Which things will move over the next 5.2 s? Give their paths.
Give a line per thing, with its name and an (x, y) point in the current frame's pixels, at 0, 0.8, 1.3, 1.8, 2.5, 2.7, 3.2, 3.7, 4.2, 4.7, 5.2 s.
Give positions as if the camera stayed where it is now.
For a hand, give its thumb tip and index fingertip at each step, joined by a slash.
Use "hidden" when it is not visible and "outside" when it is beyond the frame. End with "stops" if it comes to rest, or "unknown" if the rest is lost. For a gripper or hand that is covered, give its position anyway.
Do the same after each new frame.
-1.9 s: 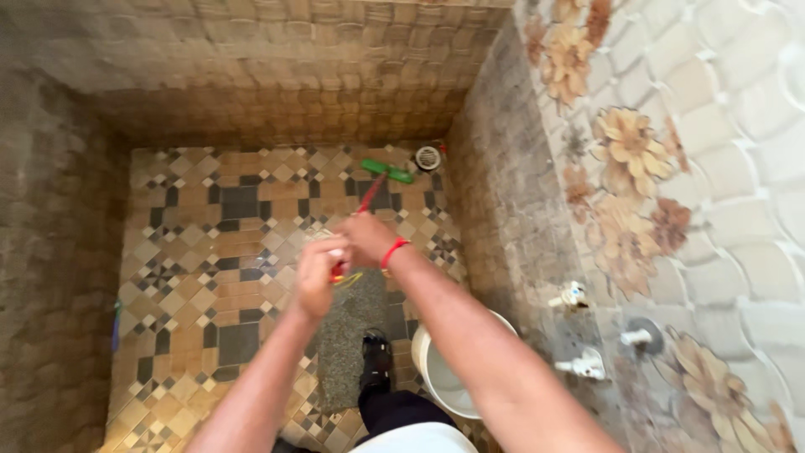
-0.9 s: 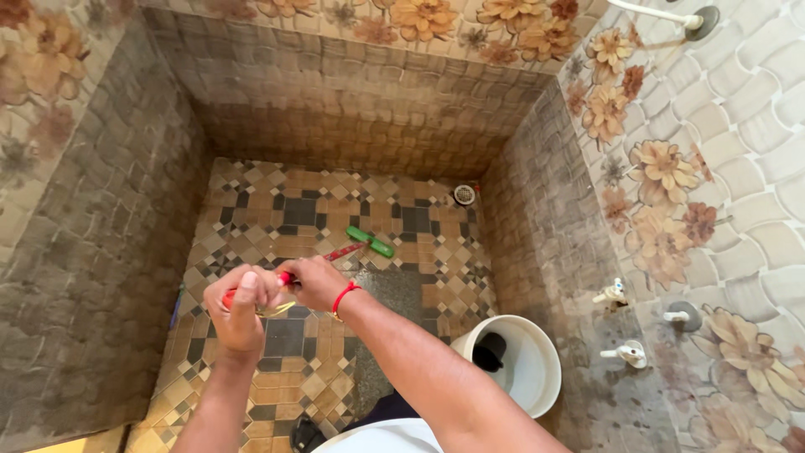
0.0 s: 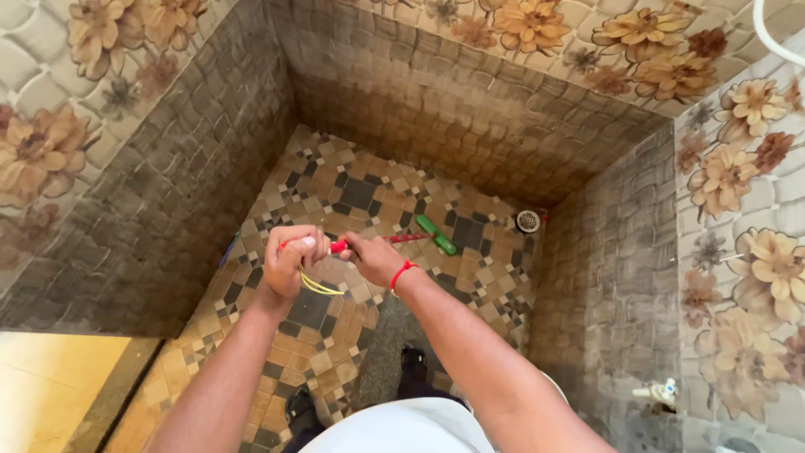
floor brush with red handle and green head: (395, 239) (416, 234) (313, 273) (304, 272) (425, 188) (442, 177) (428, 196) (355, 248) (321, 279) (322, 271) (417, 188)
left hand: (308, 246)/(301, 267) (348, 254)/(340, 269) (213, 319)/(209, 331) (199, 324)/(198, 338) (395, 224)/(390, 231) (429, 216)/(421, 222) (403, 241)/(393, 245) (294, 292)/(289, 304) (255, 335)/(265, 334) (202, 300)/(211, 331) (375, 211)/(366, 229)
right hand: (342, 257)/(341, 248) (369, 257)/(366, 244) (271, 299)/(268, 288) (264, 302)/(259, 293) (405, 227)/(393, 211) (429, 216)/(416, 201) (408, 235)/(398, 220) (328, 278)/(321, 264) (294, 312)/(289, 294) (270, 298)/(278, 284) (387, 220)/(385, 207)

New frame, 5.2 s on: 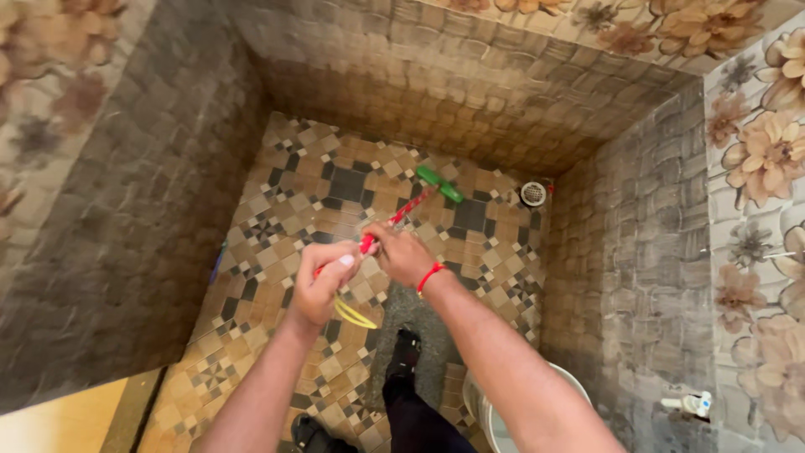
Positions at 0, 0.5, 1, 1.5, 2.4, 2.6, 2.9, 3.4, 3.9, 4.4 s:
floor brush with red handle and green head: (399, 215) (428, 192) (329, 275) (234, 344) (419, 208) (439, 201) (420, 216) (324, 291) (266, 319) (365, 244)
left hand: (347, 262)/(339, 282) (389, 227)/(377, 248) (222, 334)/(233, 360) outside/(62, 430) (357, 263)/(350, 265) (385, 249)/(381, 249) (349, 262)/(341, 260) (196, 347)/(186, 329) outside/(98, 387) (220, 261)/(249, 286)
right hand: (369, 247)/(366, 232) (396, 223)/(394, 211) (297, 298)/(295, 282) (202, 343)/(207, 327) (389, 234)/(385, 223) (410, 228)/(406, 219) (377, 244)/(376, 236) (251, 317)/(261, 299) (206, 339)/(218, 316) (309, 265)/(315, 251)

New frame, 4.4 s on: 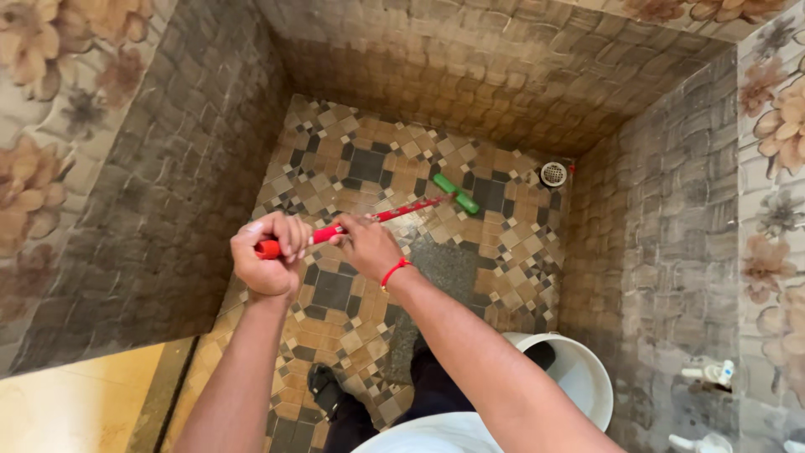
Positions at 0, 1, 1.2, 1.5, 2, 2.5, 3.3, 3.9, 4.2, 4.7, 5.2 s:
floor brush with red handle and green head: (385, 215) (476, 192) (422, 227) (337, 274) (294, 305) (353, 279) (523, 185) (530, 192) (473, 219) (356, 260) (324, 275)
left hand: (252, 224)/(278, 250) (401, 214)/(406, 233) (330, 254)/(341, 276) (195, 309)/(218, 332) (141, 346)/(172, 370) (243, 304)/(253, 329) (473, 202)/(474, 226) (476, 213)/(477, 235) (402, 250)/(407, 269) (250, 307)/(270, 326) (208, 345)/(229, 361)
right hand: (332, 237)/(337, 224) (425, 224)/(427, 211) (376, 252)/(378, 237) (288, 291)/(295, 272) (252, 319)/(261, 299) (304, 293)/(315, 274) (485, 213)/(477, 202) (479, 224)/(479, 211) (425, 250)/(425, 235) (323, 283)/(325, 266) (292, 307)/(293, 286)

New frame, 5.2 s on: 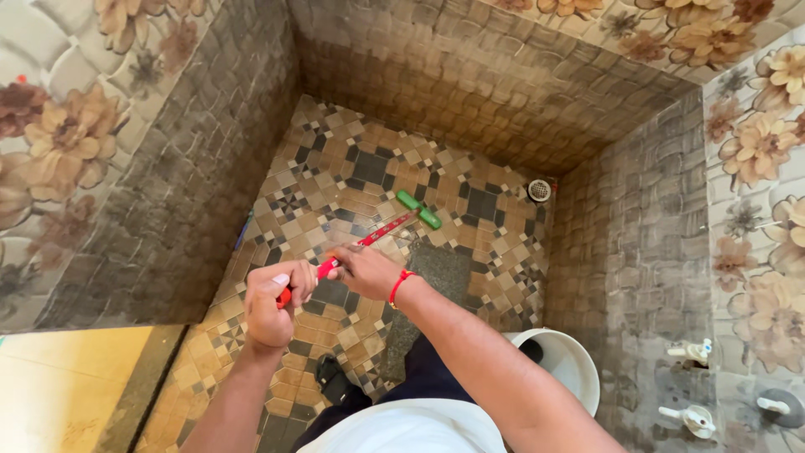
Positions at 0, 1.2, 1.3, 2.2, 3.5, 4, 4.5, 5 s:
floor brush with red handle and green head: (370, 239) (471, 162) (458, 170) (343, 234) (479, 132) (477, 155) (409, 222) (386, 229)
left hand: (282, 282)/(293, 302) (433, 192)/(430, 206) (420, 199)/(417, 215) (257, 264)/(273, 295) (460, 142)/(453, 165) (453, 133)/(446, 162) (380, 212)/(374, 233) (344, 247)/(345, 263)
right hand: (329, 273)/(328, 255) (434, 207)/(430, 192) (422, 213)/(419, 197) (307, 266)/(309, 252) (444, 170)/(438, 159) (430, 179)/(431, 171) (371, 244)/(374, 239) (353, 255)/(350, 243)

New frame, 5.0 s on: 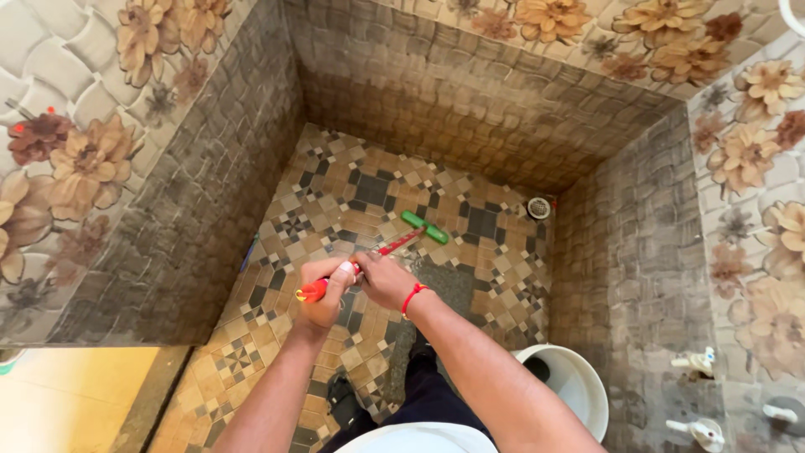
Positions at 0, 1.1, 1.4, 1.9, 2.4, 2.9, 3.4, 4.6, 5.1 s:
floor brush with red handle and green head: (386, 249) (487, 151) (482, 157) (426, 234) (372, 281) (410, 230) (457, 154) (397, 236) (378, 249)
left hand: (347, 269)/(349, 284) (487, 159)/(482, 170) (479, 167)/(478, 175) (413, 267)/(410, 275) (344, 325)/(340, 334) (393, 274)/(376, 285) (469, 184)/(458, 192) (414, 291)/(396, 296) (306, 309)/(344, 307)
right hand: (356, 275)/(352, 263) (464, 184)/(459, 170) (453, 193)/(451, 177) (397, 265)/(393, 252) (341, 306)/(340, 296) (373, 270)/(375, 258) (428, 198)/(431, 196) (379, 271)/(380, 265) (342, 281)/(348, 270)

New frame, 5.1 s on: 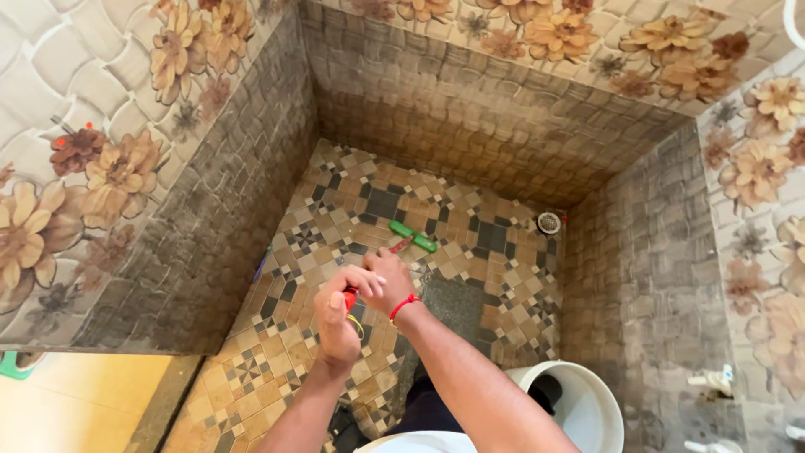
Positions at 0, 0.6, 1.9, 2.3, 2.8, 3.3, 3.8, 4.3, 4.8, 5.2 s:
floor brush with red handle and green head: (396, 249) (441, 195) (476, 165) (454, 213) (408, 264) (450, 258) (550, 206) (547, 203) (450, 269) (417, 298)
left hand: (334, 295)/(365, 298) (413, 214)/(412, 237) (461, 168)/(458, 194) (409, 219)/(404, 245) (311, 260)/(319, 288) (366, 252)/(373, 281) (528, 208)/(521, 233) (525, 203)/(514, 228) (360, 264)/(367, 296) (284, 305)/(301, 336)
right hand: (361, 281)/(367, 271) (407, 230)/(410, 224) (435, 204)/(439, 200) (417, 244)/(410, 237) (355, 277)/(358, 265) (389, 274)/(398, 264) (509, 237)/(507, 230) (504, 234)/(502, 227) (389, 287)/(395, 273) (352, 310)/(358, 294)

